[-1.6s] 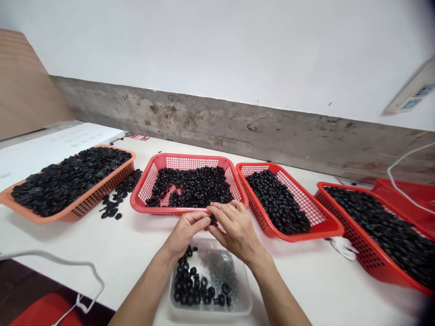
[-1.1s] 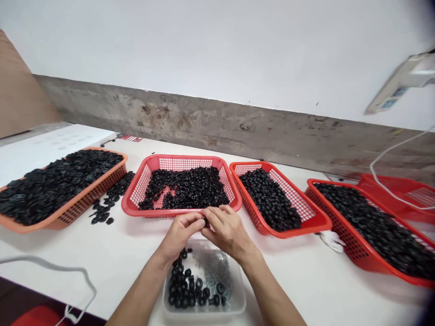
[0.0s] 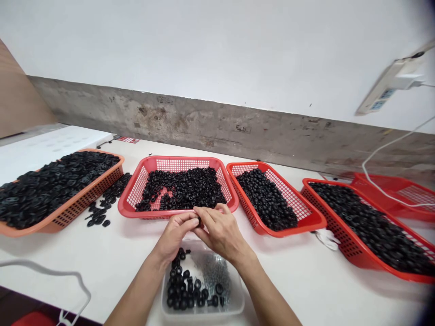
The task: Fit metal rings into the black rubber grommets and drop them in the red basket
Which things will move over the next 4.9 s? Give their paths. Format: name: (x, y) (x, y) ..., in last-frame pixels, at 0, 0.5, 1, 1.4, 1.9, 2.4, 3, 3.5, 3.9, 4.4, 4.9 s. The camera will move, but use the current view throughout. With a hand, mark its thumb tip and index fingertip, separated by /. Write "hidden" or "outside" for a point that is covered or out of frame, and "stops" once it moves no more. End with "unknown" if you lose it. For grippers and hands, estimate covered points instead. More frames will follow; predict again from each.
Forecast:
black rubber grommet: (200, 222) (202, 220) (202, 222) (203, 222) (262, 189) hidden hidden hidden hidden hidden hidden
black rubber grommet: hidden hidden hidden hidden hidden hidden hidden (207, 224) (200, 219) (195, 217) (197, 221)
left hand: (201, 220)/(202, 224) (201, 220)/(206, 219) (203, 221)/(208, 222) (200, 215)/(203, 232) (196, 212)/(205, 219) (192, 208)/(203, 218) (194, 210)/(206, 220) (207, 229)/(212, 218) (206, 225)/(207, 220) (200, 220)/(198, 216) (205, 226)/(203, 222)
right hand: (194, 223)/(193, 211) (200, 220)/(196, 212) (199, 221)/(195, 218) (199, 221)/(197, 221) (253, 190)/(259, 182) (212, 237)/(207, 241) (191, 267)/(191, 278) (207, 222)/(207, 230) (204, 220)/(203, 234) (202, 256)/(202, 263) (203, 260)/(199, 263)

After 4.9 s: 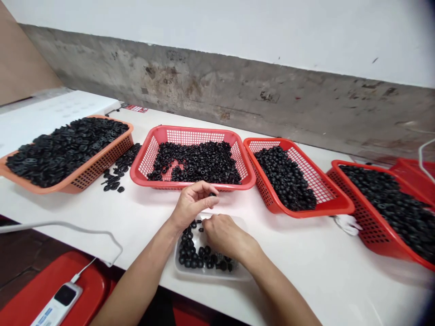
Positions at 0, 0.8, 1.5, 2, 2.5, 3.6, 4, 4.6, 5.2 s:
small metal ring: hidden (225, 207) (225, 208) (223, 206) (223, 205) (225, 202) (225, 202) (224, 197) (223, 198)
left hand: (221, 200)/(218, 196) (222, 203)/(224, 202) (223, 208)/(222, 205) (223, 207)/(224, 204) (223, 206)/(224, 206) (224, 203)/(223, 204) (223, 200)/(222, 203) stops
right hand: (213, 230)/(209, 232) (225, 208)/(229, 210) (224, 209)/(226, 210) (227, 207)/(222, 206) (226, 206)/(221, 208) (225, 201)/(235, 215) (228, 203)/(233, 218) (227, 198)/(232, 212) (229, 216)/(241, 227)

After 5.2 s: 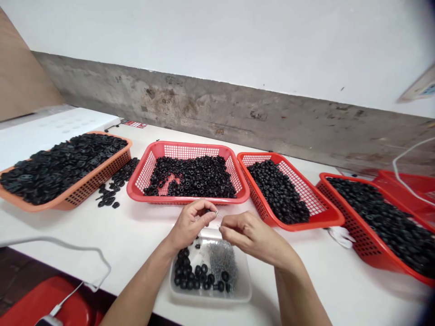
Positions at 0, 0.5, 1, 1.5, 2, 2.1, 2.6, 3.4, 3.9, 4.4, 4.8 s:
right hand: (225, 231)/(236, 243) (218, 213)/(227, 226) (218, 213)/(228, 229) (218, 212)/(226, 227) (220, 211)/(225, 224) (220, 211)/(225, 224) (219, 210)/(225, 228) (217, 212)/(222, 229) (218, 210)/(222, 228) (218, 209)/(222, 225) (217, 209)/(219, 225)

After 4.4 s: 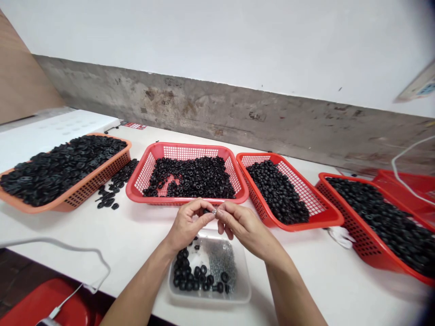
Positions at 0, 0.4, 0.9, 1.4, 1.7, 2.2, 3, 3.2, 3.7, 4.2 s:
small metal ring: (215, 212) (215, 212) (214, 219) (191, 251) (202, 258) (202, 282) (210, 281) (210, 279) (213, 279) (215, 278)
left hand: (215, 214)/(214, 214) (215, 215)/(215, 213) (214, 220)/(215, 221) (187, 254)/(196, 249) (198, 260)/(203, 262) (199, 282)/(205, 283) (204, 284)/(211, 285) (205, 280)/(210, 290) (205, 277)/(214, 273) (214, 284)/(217, 301)
right hand: (216, 210)/(221, 225) (216, 209)/(218, 225) (215, 217)/(221, 236) (191, 251)/(201, 267) (205, 265)/(205, 267) (210, 297)/(200, 290) (210, 285)/(211, 300) (214, 280)/(214, 296) (222, 275)/(221, 295) (223, 280)/(215, 280)

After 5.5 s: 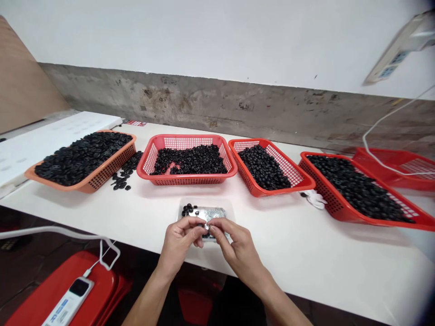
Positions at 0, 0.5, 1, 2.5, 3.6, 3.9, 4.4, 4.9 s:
black rubber grommet: (204, 226) (201, 244) (204, 273) hidden (215, 174) (211, 176) (210, 175) (208, 174)
small metal ring: (207, 226) (207, 246) hidden hidden hidden hidden hidden hidden
left hand: (205, 227)/(204, 222) (207, 247)/(201, 244) (210, 283)/(204, 271) (183, 229)/(189, 237) (219, 170)/(220, 173) (212, 173)/(215, 173) (211, 171)/(214, 176) (210, 169)/(213, 173)
right hand: (213, 228)/(206, 228) (211, 246)/(205, 255) (205, 273)/(209, 269) (201, 211)/(196, 210) (222, 172)/(213, 169) (221, 169)/(213, 170) (215, 174)/(204, 169) (209, 175)/(204, 168)

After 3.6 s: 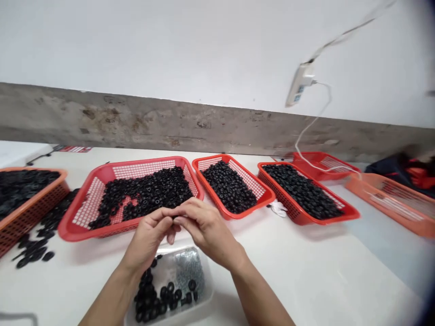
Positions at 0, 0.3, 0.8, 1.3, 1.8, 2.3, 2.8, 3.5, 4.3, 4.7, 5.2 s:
black rubber grommet: (173, 219) (169, 221) (167, 220) (166, 217) (167, 215) (168, 216) (164, 215) (172, 216) stops
left hand: (176, 216)/(180, 214) (169, 219)/(175, 214) (167, 216)/(175, 217) (166, 212)/(173, 213) (167, 215)/(171, 214) (168, 215)/(174, 217) (165, 214)/(170, 216) (170, 215)/(176, 216) (169, 218)/(172, 220) (172, 217)/(179, 215) (173, 219)/(179, 217)
right hand: (179, 218)/(168, 216) (179, 213)/(170, 215) (173, 220)/(157, 216) (167, 219)/(160, 210) (167, 223)/(164, 208) (174, 217)/(161, 209) (174, 215)/(167, 195) (169, 216)/(167, 209) (166, 219)/(163, 209) (171, 216)/(168, 209) (169, 218)/(168, 215)

